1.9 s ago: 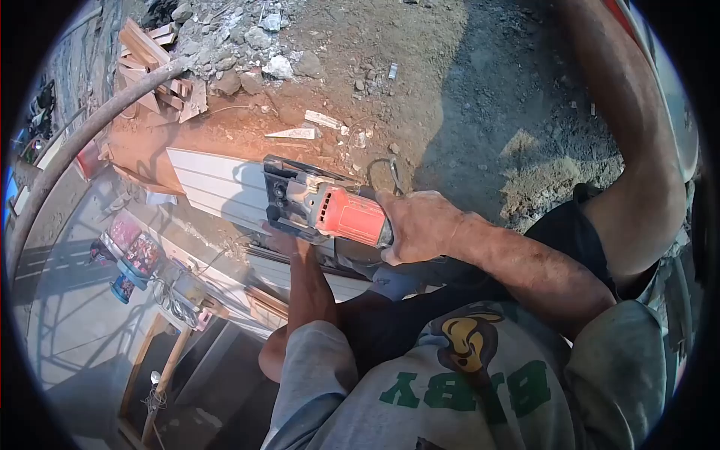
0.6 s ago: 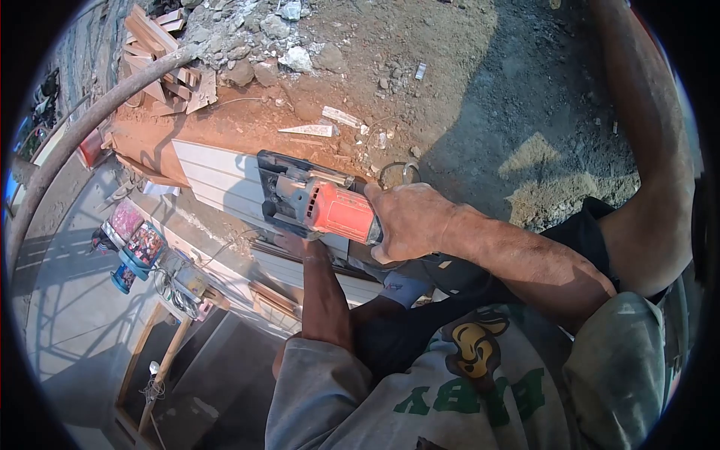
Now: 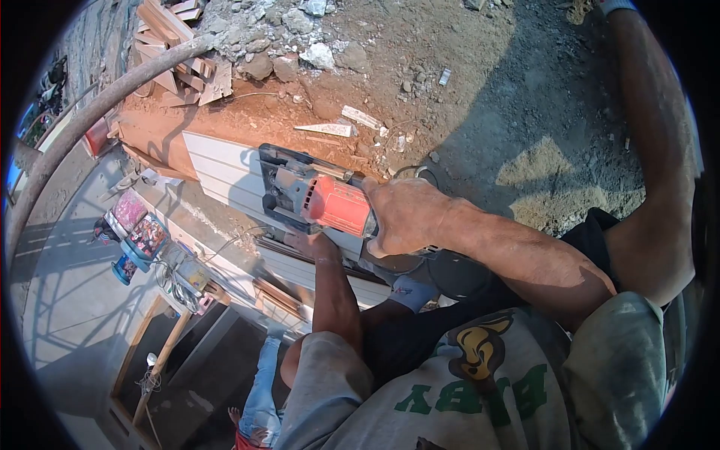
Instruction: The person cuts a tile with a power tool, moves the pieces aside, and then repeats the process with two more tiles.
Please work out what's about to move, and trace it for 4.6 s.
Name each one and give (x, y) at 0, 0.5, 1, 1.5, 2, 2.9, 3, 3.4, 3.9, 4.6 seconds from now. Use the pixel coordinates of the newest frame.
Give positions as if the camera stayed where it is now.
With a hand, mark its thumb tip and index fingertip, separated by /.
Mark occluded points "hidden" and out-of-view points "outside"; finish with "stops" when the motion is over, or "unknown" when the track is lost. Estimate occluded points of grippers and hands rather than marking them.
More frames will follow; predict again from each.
red angle grinder with guide plate: (332, 204) (307, 194) (293, 189) (275, 181) (262, 181) (328, 199) (323, 197) (293, 186) (261, 178) (220, 166)
white striped tile with terracotta back: (250, 183) (244, 181) (239, 178) (232, 180) (232, 190) (262, 189) (261, 187) (250, 186) (268, 209) (283, 204)
right hand: (380, 243)/(381, 198) (357, 235)/(356, 187) (341, 228)/(340, 181) (324, 218)/(323, 172) (304, 222)/(311, 170) (376, 237)/(381, 187) (373, 236)/(376, 187) (339, 225)/(344, 180) (303, 214)/(309, 168) (252, 199)/(262, 161)

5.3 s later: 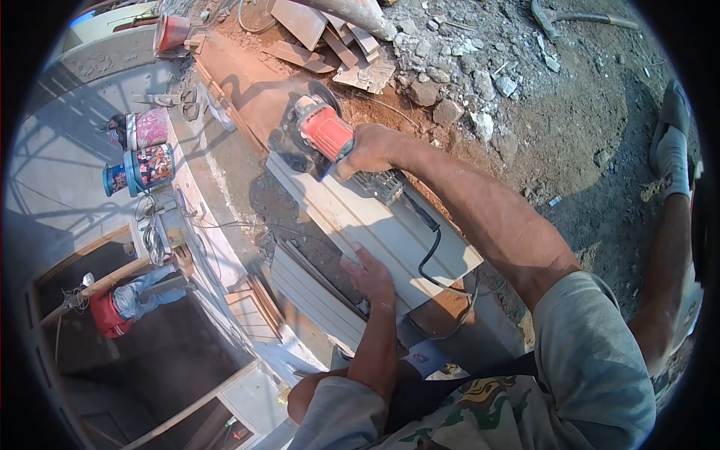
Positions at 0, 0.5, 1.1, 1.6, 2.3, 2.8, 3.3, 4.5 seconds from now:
red angle grinder with guide plate: (323, 129) (300, 113) (302, 116) (340, 144) (400, 202) (435, 234) (463, 266) (504, 309)
white striped tile with terracotta back: (366, 219) (364, 214) (364, 212) (360, 222) (353, 223) (332, 192) (341, 191) (360, 199)
left hand: (357, 244)/(349, 253) (357, 244)/(350, 253) (356, 242)/(351, 256) (366, 242)/(349, 252) (358, 244)/(350, 258) (355, 248)/(342, 244) (368, 250)/(340, 242) (349, 234)/(338, 249)
right hand: (344, 178)/(360, 161) (316, 157)/(335, 140) (317, 156)/(334, 140) (363, 200)/(374, 179) (428, 257)/(436, 215) (459, 291)/(468, 249) (484, 319)/(492, 281) (509, 360)/(525, 321)

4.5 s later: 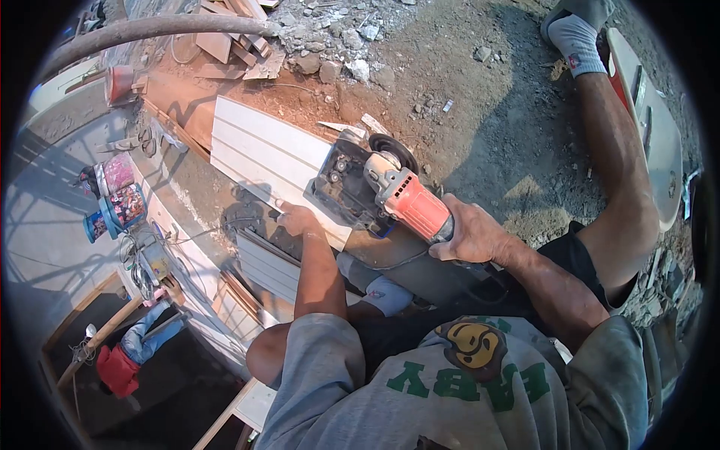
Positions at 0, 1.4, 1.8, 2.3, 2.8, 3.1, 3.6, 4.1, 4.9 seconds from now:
red angle grinder with guide plate: (409, 201) (454, 115) (433, 131) (420, 122) (394, 127) (384, 151) (387, 149) (384, 155) (332, 171)
white striped tile with terracotta back: (287, 166) (238, 196) (258, 230) (260, 220) (252, 235) (226, 291) (255, 321) (257, 292) (284, 290)
left hand: (282, 197)/(281, 215) (260, 204)/(252, 210) (258, 240)/(251, 236) (226, 204)/(225, 210) (218, 226)/(218, 233) (191, 281)/(200, 289) (238, 315)/(240, 320) (265, 289)/(261, 292) (268, 264)/(254, 272)
right hand: (438, 252)/(443, 212) (457, 191)/(467, 151) (439, 202)/(445, 163) (424, 182)/(433, 158) (401, 184)/(413, 159) (396, 205)/(409, 175) (401, 209)/(412, 181) (397, 211)/(410, 180) (351, 228)/(375, 197)

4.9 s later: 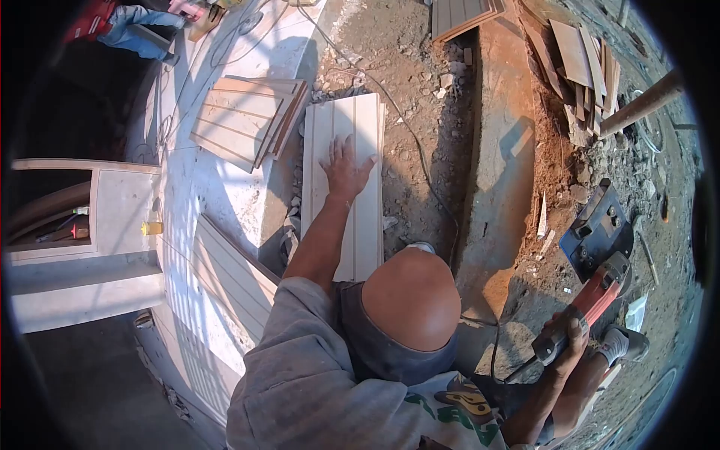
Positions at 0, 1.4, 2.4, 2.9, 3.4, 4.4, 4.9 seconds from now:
red angle grinder with guide plate: (599, 292) (579, 277) (599, 338) (606, 352) (602, 340) (588, 129) (576, 111)
white striped tile with terracotta back: (342, 189) (396, 211) stops
white striped tile with terracotta back: (236, 126) (240, 144) (498, 162) (509, 195) (508, 198) (490, 192) (478, 190)
left hand: (373, 159)/(347, 138) (230, 169)/(240, 173) (453, 173)/(455, 184) (459, 216)/(452, 225) (452, 209)/(435, 213) (543, 82)/(514, 71) (531, 74)/(501, 78)
right hand: (576, 321)/(570, 310) (566, 303)/(552, 298) (581, 359)/(572, 349) (588, 372)/(579, 361) (577, 365)/(578, 348) (579, 157)/(579, 151) (569, 132)/(565, 128)

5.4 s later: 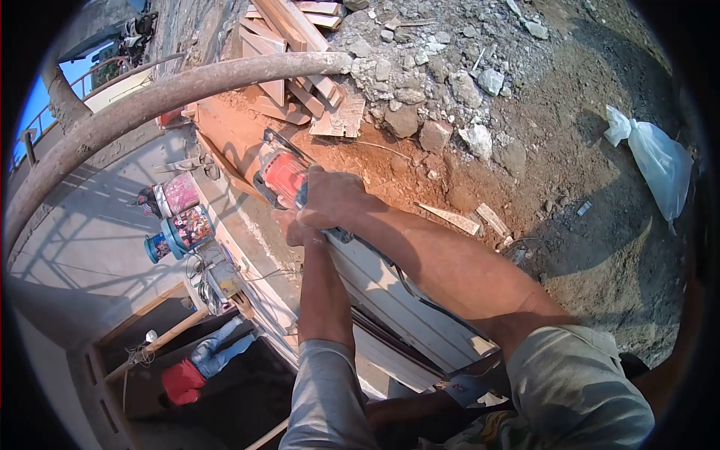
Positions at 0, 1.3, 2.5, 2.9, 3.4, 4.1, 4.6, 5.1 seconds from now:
right hand: (304, 215)/(323, 179) (315, 227)/(328, 189) (318, 234)/(332, 193) (314, 227)/(328, 192) (314, 223)/(329, 193) (314, 225)/(329, 195) (319, 230)/(333, 200) (322, 230)/(335, 200)

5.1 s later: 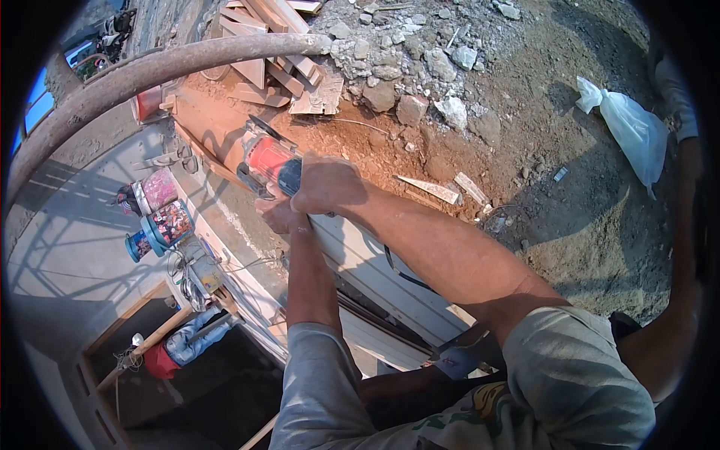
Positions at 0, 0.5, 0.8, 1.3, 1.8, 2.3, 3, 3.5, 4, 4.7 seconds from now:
red angle grinder with guide plate: (269, 159) (273, 161) (275, 163) (281, 168) (285, 171) (290, 175) (300, 183) (306, 186) (314, 192) (322, 198)
left hand: (274, 191)/(271, 208) (280, 192)/(276, 209) (283, 194)/(274, 212) (280, 192)/(277, 210) (282, 194)/(279, 211) (287, 194)/(282, 215) (294, 198)/(290, 221) (298, 204)/(291, 222) (302, 207)/(296, 225) (307, 212)/(304, 229)

